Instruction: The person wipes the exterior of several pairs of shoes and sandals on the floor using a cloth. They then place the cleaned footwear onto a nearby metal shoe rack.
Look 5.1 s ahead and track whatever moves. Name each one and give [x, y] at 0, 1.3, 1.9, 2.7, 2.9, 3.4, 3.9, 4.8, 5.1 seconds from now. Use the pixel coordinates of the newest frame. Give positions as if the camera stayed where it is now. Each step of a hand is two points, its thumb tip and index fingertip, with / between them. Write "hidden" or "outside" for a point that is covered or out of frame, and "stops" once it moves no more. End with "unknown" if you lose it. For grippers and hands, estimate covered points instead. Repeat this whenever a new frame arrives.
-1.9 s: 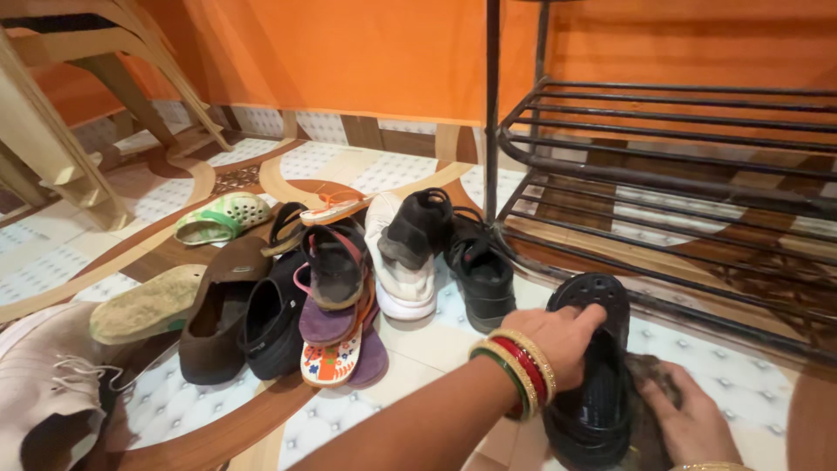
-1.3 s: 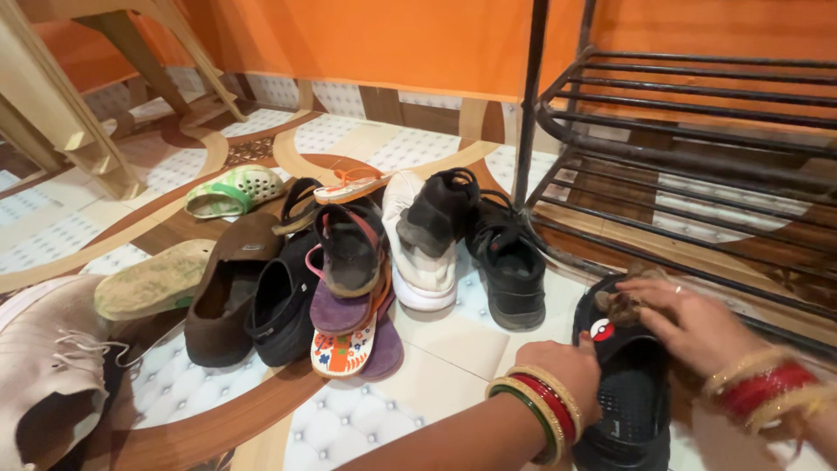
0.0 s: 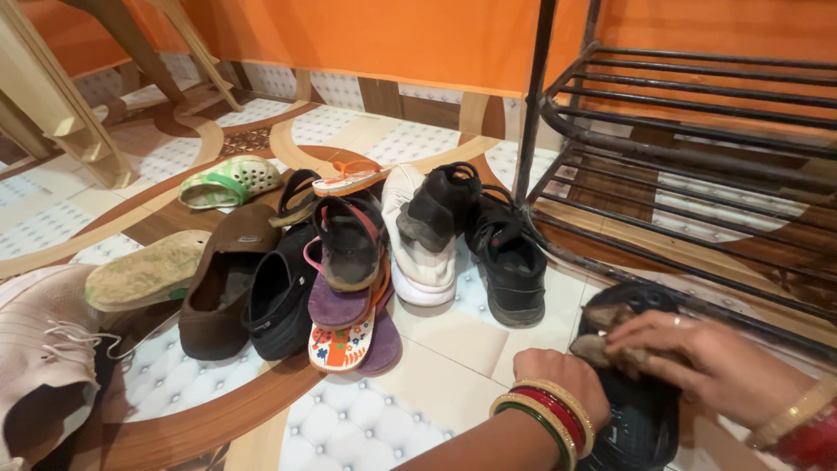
black clog with red-and-white charm: [630, 379] [630, 383] [646, 394] [814, 352] outside outside hidden hidden hidden
brown cleaning cloth: [604, 338] [615, 299] [751, 397] hidden hidden hidden outside hidden hidden
left hand: [585, 391]/[575, 396] [587, 397]/[569, 391] [595, 391]/[577, 396] [725, 314]/[683, 334] [783, 300]/[727, 321] outside outside unknown
right hand: [636, 369]/[606, 355] [636, 303]/[620, 288] [747, 387]/[745, 362] outside outside outside outside outside outside

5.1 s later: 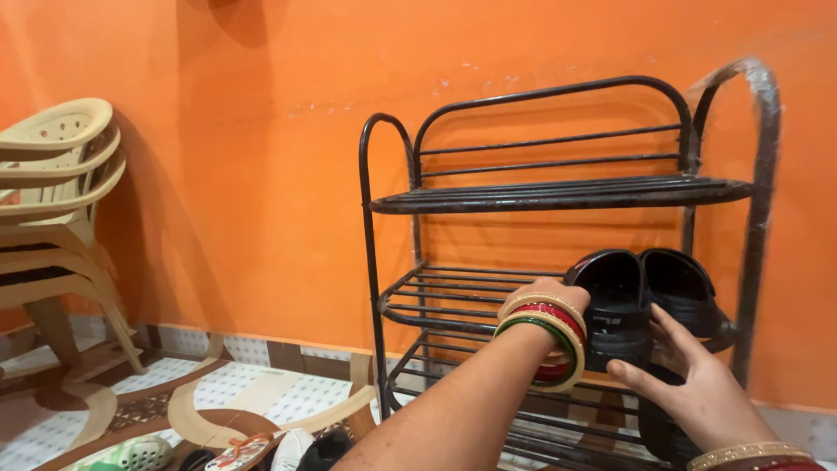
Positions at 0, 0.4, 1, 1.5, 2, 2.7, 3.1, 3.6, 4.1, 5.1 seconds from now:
black clog with red-and-white charm: [609, 307] [594, 295] [576, 294] [589, 289] [580, 285] [591, 285] stops
left hand: [569, 303]/[565, 322] [556, 288]/[530, 293] [542, 281]/[524, 291] [601, 328]/[571, 282] [588, 321]/[562, 283] [606, 323]/[580, 287] [613, 327]/[585, 286] [618, 327]/[575, 271] [589, 350]/[564, 308] [445, 370]/[436, 340]
right hand: [607, 363]/[660, 314] [590, 350]/[640, 305] [572, 337]/[611, 304] [602, 339]/[630, 302] [631, 330]/[664, 300] [656, 328]/[681, 302] [661, 336]/[681, 311] [649, 343]/[674, 304] [605, 371]/[615, 332] [457, 382]/[460, 341]

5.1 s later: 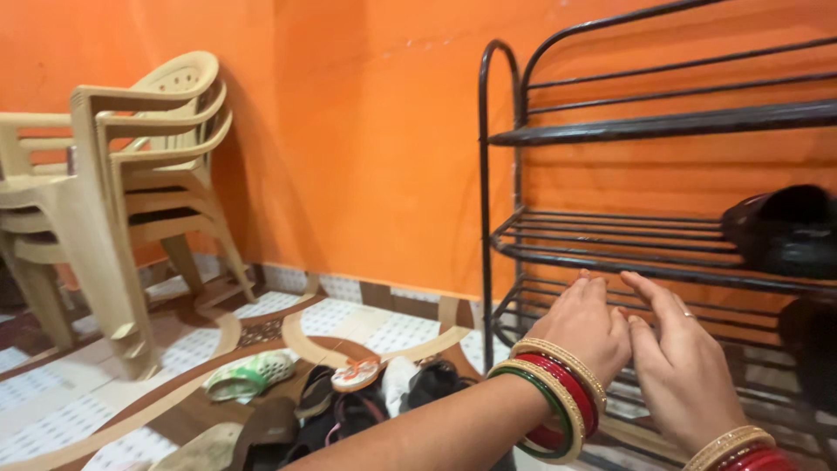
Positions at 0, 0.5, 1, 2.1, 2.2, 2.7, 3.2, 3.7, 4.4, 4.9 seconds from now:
small black clog with red-and-white charm: hidden [297, 463] [297, 463] [297, 463] [297, 463] [297, 463] [297, 463] [292, 463] [291, 456] [336, 448]
left hand: [617, 310]/[594, 282] [515, 349]/[506, 322] [441, 395]/[437, 373] [286, 469]/[283, 440] outside/[270, 457] outside outside outside outside/[267, 445] outside/[315, 425]
right hand: [639, 321]/[634, 281] [526, 354]/[520, 322] [448, 399]/[446, 370] outside/[297, 435] outside/[284, 448] outside outside outside outside/[294, 450] outside/[359, 439]

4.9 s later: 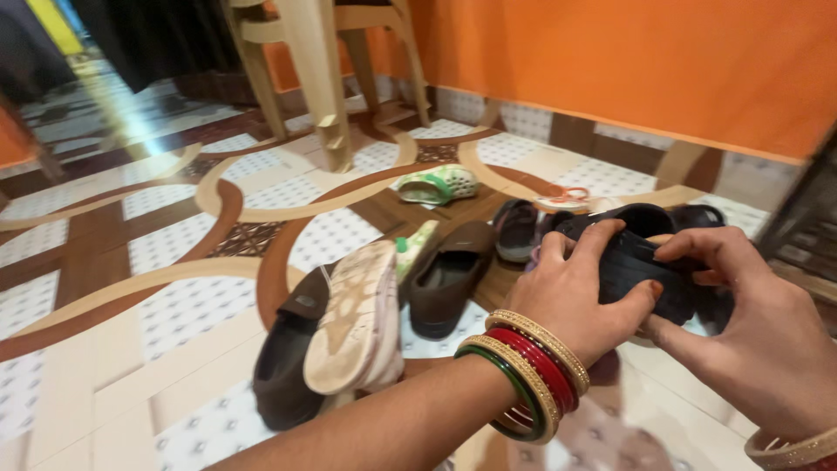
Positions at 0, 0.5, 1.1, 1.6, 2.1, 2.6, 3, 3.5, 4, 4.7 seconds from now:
small black clog with red-and-white charm: [630, 259] outside outside outside outside outside outside outside outside outside
left hand: [660, 293]/[615, 219] outside outside outside outside outside outside outside outside outside
right hand: [634, 321]/[678, 254] outside outside outside outside outside outside outside outside outside

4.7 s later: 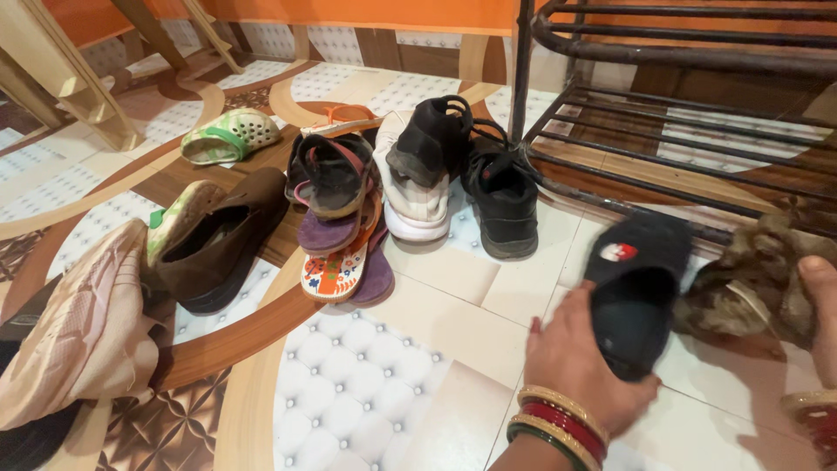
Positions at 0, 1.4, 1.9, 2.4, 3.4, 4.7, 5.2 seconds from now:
small black clog with red-and-white charm: [636, 290] [703, 308] [705, 299] [701, 311] [707, 295] [703, 290] [699, 294]
brown cleaning cloth: [752, 285] [702, 240] [703, 231] [667, 254] [781, 271] [778, 274] [686, 233]
left hand: [652, 382]/[578, 284] [698, 370]/[641, 268] [700, 373]/[636, 256] [703, 376]/[635, 258] [699, 368]/[638, 266] stops
right hand: [799, 259]/[762, 262] [702, 257]/[694, 251] [718, 231]/[710, 220] [671, 247]/[668, 244] [769, 304]/[779, 252] [743, 313]/[757, 281] [716, 248]/[701, 240]

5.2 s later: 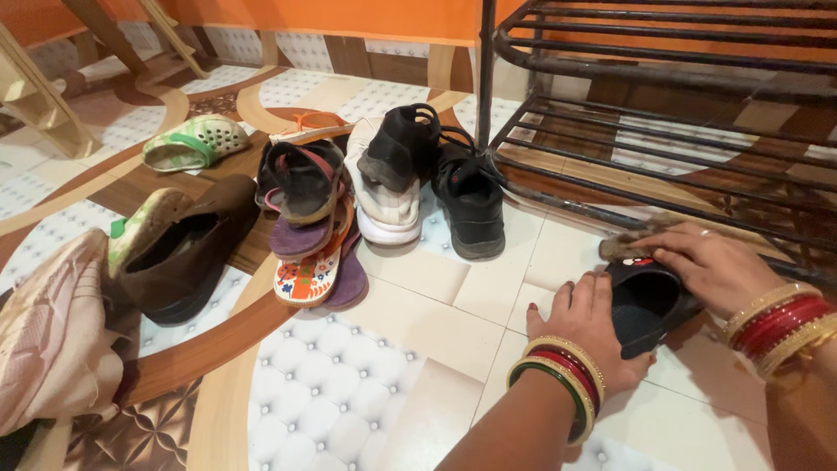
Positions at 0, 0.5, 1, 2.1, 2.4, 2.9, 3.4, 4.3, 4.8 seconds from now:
small black clog with red-and-white charm: [649, 298] [638, 305] [647, 297] [649, 295] [647, 293] [633, 299] [634, 285] [637, 265] [634, 277]
brown cleaning cloth: [630, 243] [588, 269] [637, 239] [705, 303] [701, 301] [710, 294] [671, 268] [632, 281] [679, 263]
left hand: [650, 365]/[596, 273] [643, 361]/[591, 273] [640, 360]/[594, 281] [639, 360]/[590, 277] [643, 356]/[591, 273] [649, 329]/[593, 300] [648, 361]/[576, 255] [630, 355]/[573, 281] [642, 360]/[580, 285]
right hand: [663, 256]/[651, 249] [587, 261]/[583, 262] [665, 241]/[659, 236] [726, 315]/[736, 300] [717, 299]/[714, 295] [741, 262]/[722, 270] [666, 272]/[695, 227] [645, 300]/[643, 280] [686, 267]/[693, 256]

